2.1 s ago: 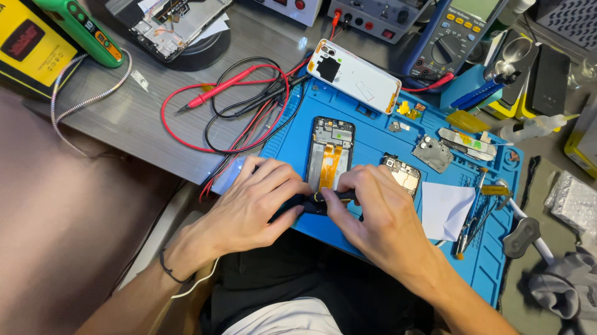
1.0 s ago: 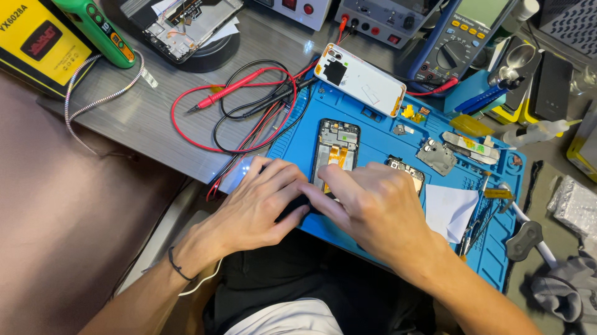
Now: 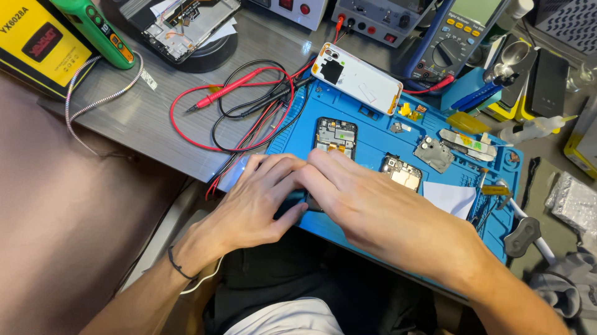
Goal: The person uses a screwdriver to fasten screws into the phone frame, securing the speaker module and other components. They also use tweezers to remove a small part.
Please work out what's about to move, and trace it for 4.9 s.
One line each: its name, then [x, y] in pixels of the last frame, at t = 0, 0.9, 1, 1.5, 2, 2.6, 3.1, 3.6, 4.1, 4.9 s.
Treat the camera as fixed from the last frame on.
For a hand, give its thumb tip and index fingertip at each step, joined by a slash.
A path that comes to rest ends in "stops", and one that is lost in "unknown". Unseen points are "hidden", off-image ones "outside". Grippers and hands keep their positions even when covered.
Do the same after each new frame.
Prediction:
black and yellow screwdriver: hidden [325, 193] [327, 192] [347, 190] [450, 176] [429, 195] [338, 197] hidden hidden hidden
left hand: [303, 208]/[304, 188] [304, 202]/[305, 192] [302, 202]/[305, 193] [312, 200]/[318, 189] [345, 103]/[340, 95] [317, 130]/[320, 129] [307, 210]/[311, 196] [300, 206]/[304, 197] stops
right hand: [330, 209]/[315, 199] [323, 202]/[329, 193] [324, 203]/[329, 192] [347, 193]/[354, 192] [446, 181]/[470, 175] [427, 194]/[447, 187] [330, 199]/[340, 178] [306, 191]/[332, 198] [307, 209]/[322, 208] [310, 226]/[325, 205]

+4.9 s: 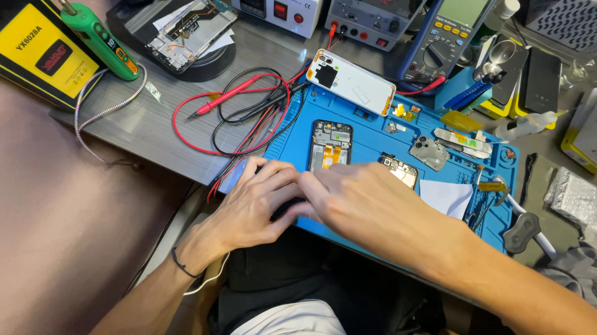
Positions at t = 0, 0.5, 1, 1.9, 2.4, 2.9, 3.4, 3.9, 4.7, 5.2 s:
black and yellow screwdriver: hidden hidden [332, 201] [465, 243] [485, 225] [491, 224] [489, 225] [487, 225] [484, 224] [475, 224]
left hand: [294, 206]/[299, 198] [300, 206]/[299, 196] [306, 197]/[303, 198] [327, 107]/[330, 104] [317, 214]/[314, 195] [325, 216]/[319, 198] [318, 219]/[313, 198] [319, 218]/[309, 196] [318, 213]/[314, 188] [318, 214]/[312, 190]
right hand: [306, 223]/[319, 201] [309, 208]/[320, 197] [347, 210]/[347, 207] [467, 244]/[484, 247] [483, 231]/[502, 241] [492, 230]/[514, 238] [490, 231]/[511, 238] [488, 230]/[508, 236] [485, 229]/[502, 234] [477, 229]/[490, 228]

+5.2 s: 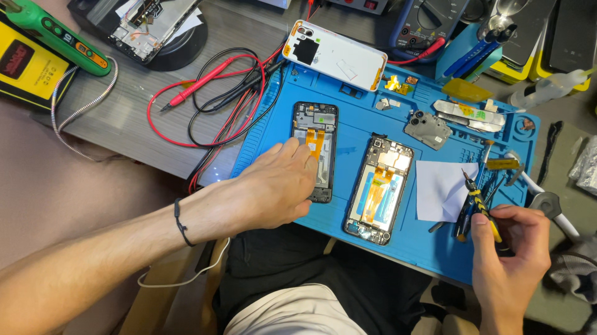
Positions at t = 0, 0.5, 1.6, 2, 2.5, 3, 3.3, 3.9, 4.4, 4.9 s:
black and yellow screwdriver: [481, 208] [475, 207] [476, 207] [468, 205] [462, 206] [462, 209] [462, 202] [464, 211] stops
dark gray speaker module: [318, 195] [317, 194] [364, 119] stops
black curved tweezers: hidden hidden hidden hidden hidden hidden [497, 188] [497, 188] [497, 188] [541, 226]
left hand: [308, 203]/[301, 177] [305, 203]/[301, 182] [363, 125]/[360, 104] [313, 129]/[314, 118] [299, 168]/[300, 143] [292, 168]/[291, 161] [294, 169]/[292, 162] [297, 177]/[294, 155] [301, 174]/[297, 156] [300, 174]/[296, 161]
right hand: [482, 215]/[498, 214] [477, 214]/[490, 210] [478, 216]/[491, 213] [471, 218]/[481, 213] [458, 212]/[468, 203] [460, 213]/[472, 206] [471, 214]/[475, 215] [520, 206]/[515, 193] [521, 224]/[507, 215] [555, 264]/[557, 251]

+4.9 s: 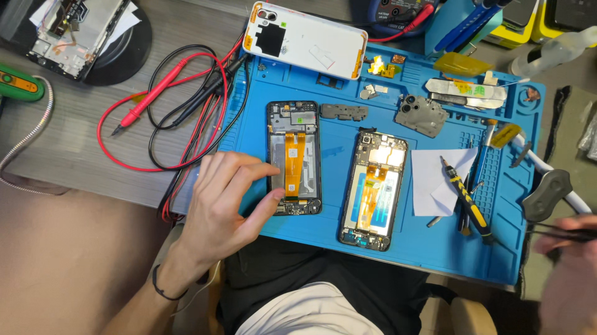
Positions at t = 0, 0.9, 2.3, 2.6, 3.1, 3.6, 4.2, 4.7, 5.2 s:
black curved tweezers: [562, 233] [396, 242] [400, 239] [401, 239] [400, 243] [410, 238] [501, 158] [492, 161] [449, 227]
small blue film piece: [349, 236] [349, 236] [349, 236] [349, 236] [349, 236] [355, 240] [434, 160] [427, 161] [423, 159]
left hand: [280, 190]/[274, 175] [326, 256]/[333, 244] [326, 255]/[335, 242] [324, 253]/[334, 242] [325, 256]/[334, 242] [317, 250]/[334, 240] stops
right hand: [569, 249]/[569, 234] [393, 251]/[397, 235] [396, 247]/[400, 238] [397, 247]/[400, 239] [397, 249]/[399, 240] [410, 243]/[414, 233] [492, 153]/[497, 149] [473, 160]/[482, 153] [447, 229]/[455, 216]

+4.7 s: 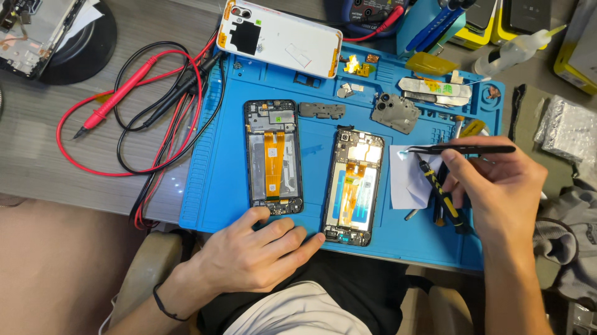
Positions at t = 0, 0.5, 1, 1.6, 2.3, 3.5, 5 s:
black curved tweezers: [464, 149] [433, 215] [401, 263] [377, 288] [367, 276] [405, 266] [400, 257]
right hand: [445, 152]/[452, 145] [424, 219]/[430, 206] [384, 264]/[394, 257] [357, 297]/[371, 286] [358, 287]/[367, 281] [396, 260]/[400, 255] [374, 251]/[376, 246]

